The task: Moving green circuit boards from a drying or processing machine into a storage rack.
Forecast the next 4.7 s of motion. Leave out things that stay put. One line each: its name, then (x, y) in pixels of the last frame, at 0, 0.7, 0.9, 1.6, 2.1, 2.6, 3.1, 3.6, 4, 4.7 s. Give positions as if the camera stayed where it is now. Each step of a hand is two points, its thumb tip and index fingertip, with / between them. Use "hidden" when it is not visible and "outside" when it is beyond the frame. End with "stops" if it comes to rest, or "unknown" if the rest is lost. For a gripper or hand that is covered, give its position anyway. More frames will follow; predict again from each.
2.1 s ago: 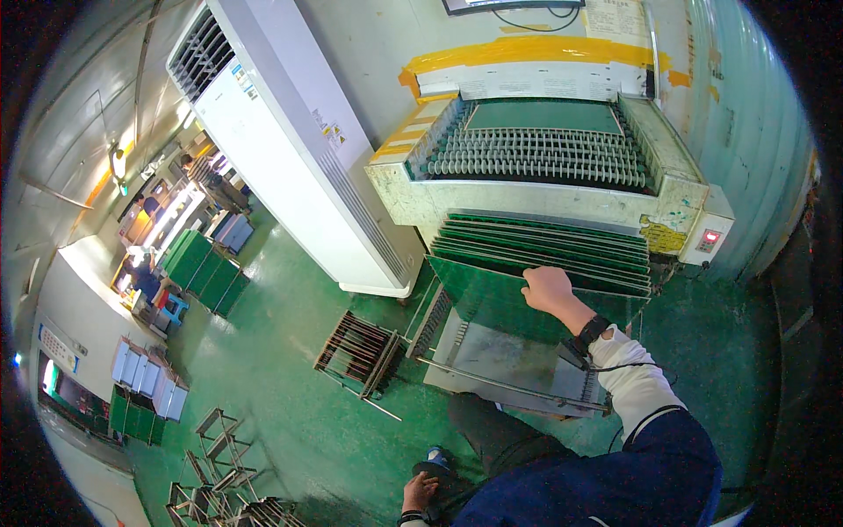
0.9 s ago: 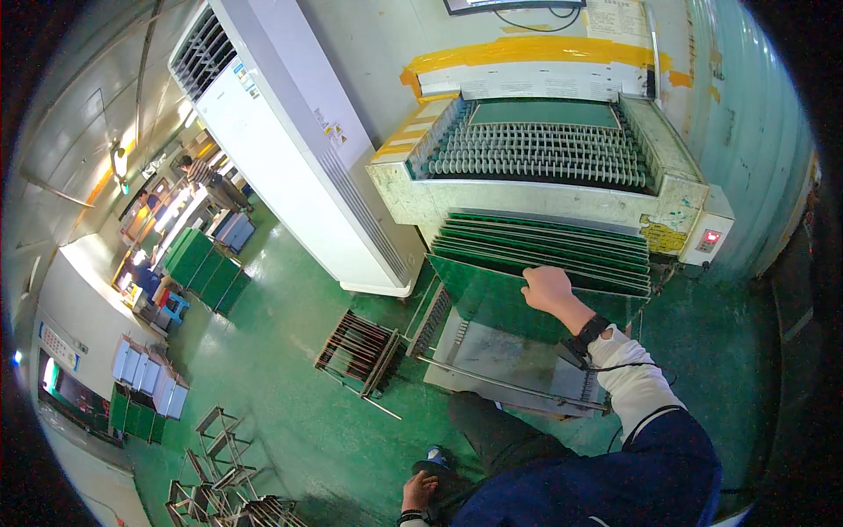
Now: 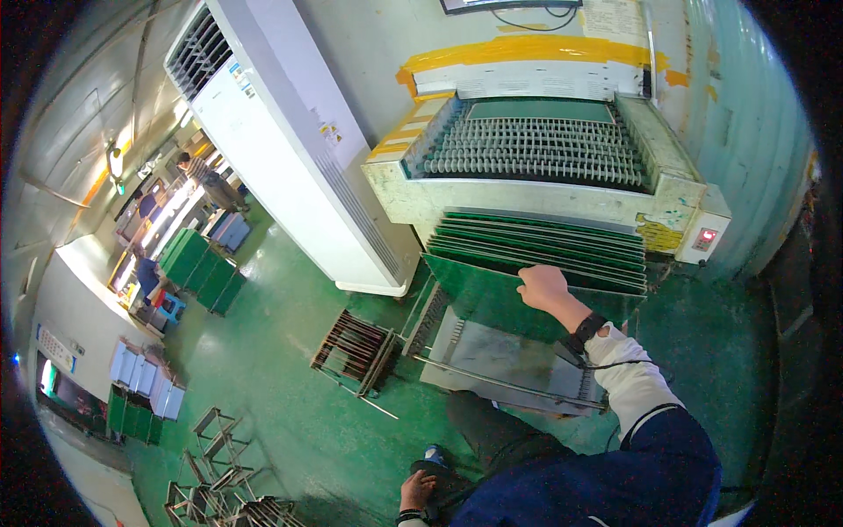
green circuit board: (520, 300) (502, 200) (512, 161) (526, 142) (529, 137) (525, 135) (528, 126) (516, 127) stops
right hand: (522, 291)/(528, 284) (563, 177)/(566, 171) (591, 157)/(586, 152) (541, 175)/(543, 178) (545, 170)/(536, 175) (525, 188)/(527, 176) (526, 178)/(531, 162) (510, 181)/(514, 166) (517, 265)/(513, 243) (524, 291)/(514, 265)

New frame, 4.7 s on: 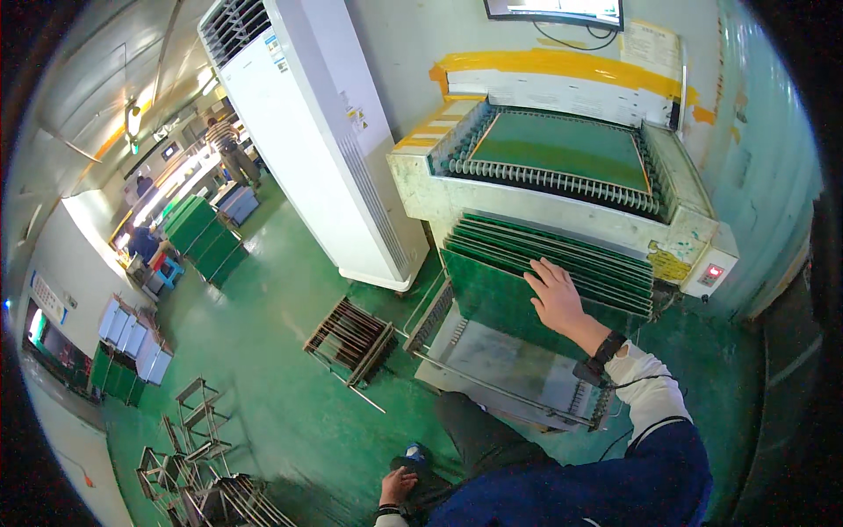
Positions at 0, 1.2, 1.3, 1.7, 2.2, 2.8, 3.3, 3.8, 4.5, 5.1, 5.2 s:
right hand: (536, 301)/(530, 274) (532, 295)/(540, 290) stops

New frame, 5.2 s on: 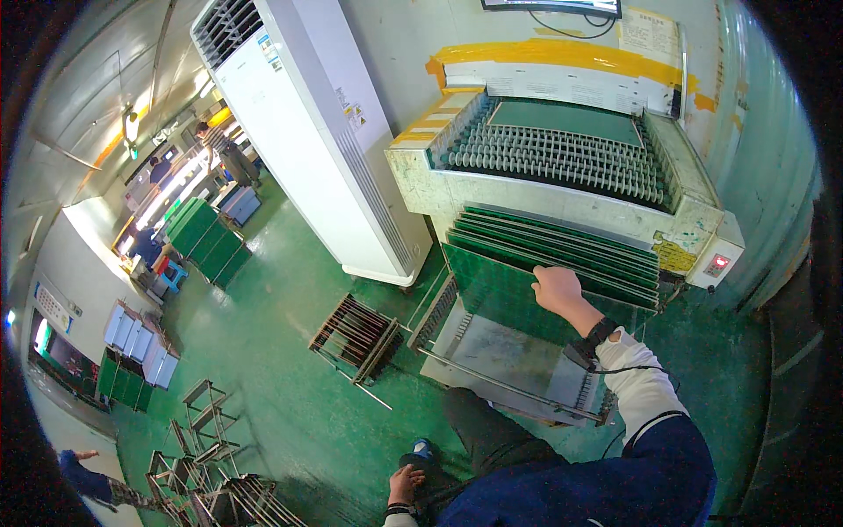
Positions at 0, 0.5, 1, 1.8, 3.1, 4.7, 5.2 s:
green circuit board: (535, 298) (535, 299) (523, 299) (496, 311) (494, 327) (567, 153) (571, 134)
right hand: (535, 287)/(542, 280) (535, 288)/(542, 281) (531, 287)/(538, 282) (540, 284)/(545, 271) (538, 284)/(540, 272) (581, 190)/(575, 191) (570, 173)/(561, 178)

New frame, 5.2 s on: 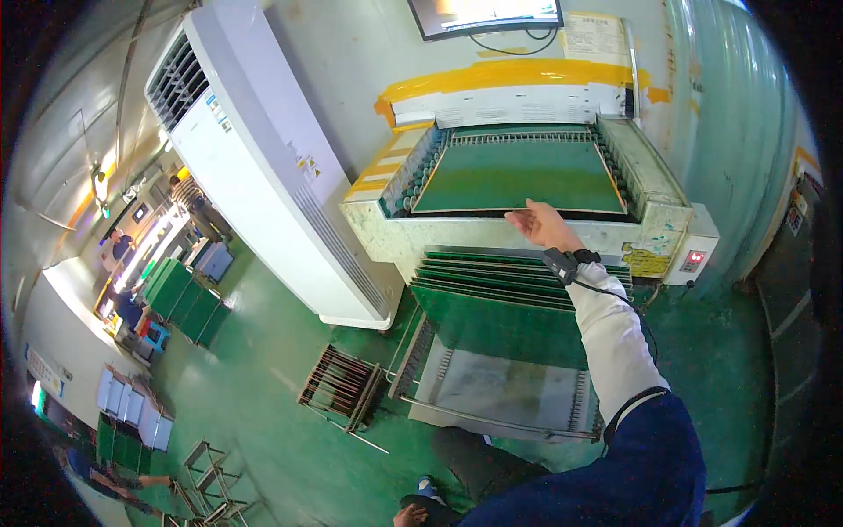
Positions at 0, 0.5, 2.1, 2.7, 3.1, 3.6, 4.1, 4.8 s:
right hand: (530, 201)/(521, 207) (523, 199)/(514, 212) (514, 317)/(519, 311) stops

